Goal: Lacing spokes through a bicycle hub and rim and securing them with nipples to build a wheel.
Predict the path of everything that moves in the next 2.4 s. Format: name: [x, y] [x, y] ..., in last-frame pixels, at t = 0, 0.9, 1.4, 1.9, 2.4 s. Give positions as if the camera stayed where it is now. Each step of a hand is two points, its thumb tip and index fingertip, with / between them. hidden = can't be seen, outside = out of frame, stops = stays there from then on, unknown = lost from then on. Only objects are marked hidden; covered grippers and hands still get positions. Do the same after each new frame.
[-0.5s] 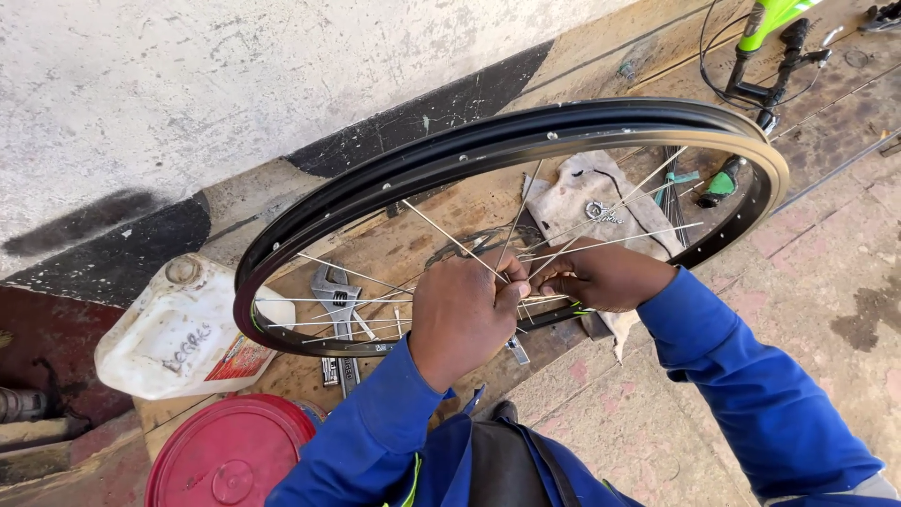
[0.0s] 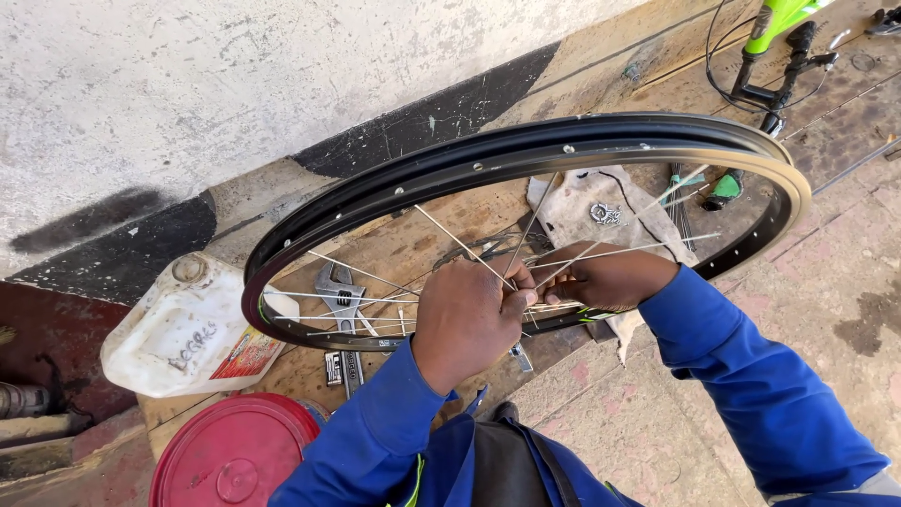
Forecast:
black bicycle wheel with loose spokes: [524, 234] [530, 225] [524, 221] [516, 217] [498, 209]
silver spoke: [628, 249] [634, 256] [630, 267] [617, 322] [577, 289]
left hand: [521, 294]/[522, 297] [523, 288]/[524, 291] [517, 289]/[520, 291] [514, 288]/[513, 291] [509, 267]/[506, 275]
right hand: [539, 296]/[537, 298] [527, 292]/[509, 290] [541, 299]/[535, 300] [530, 285]/[510, 289] [554, 290]/[542, 280]

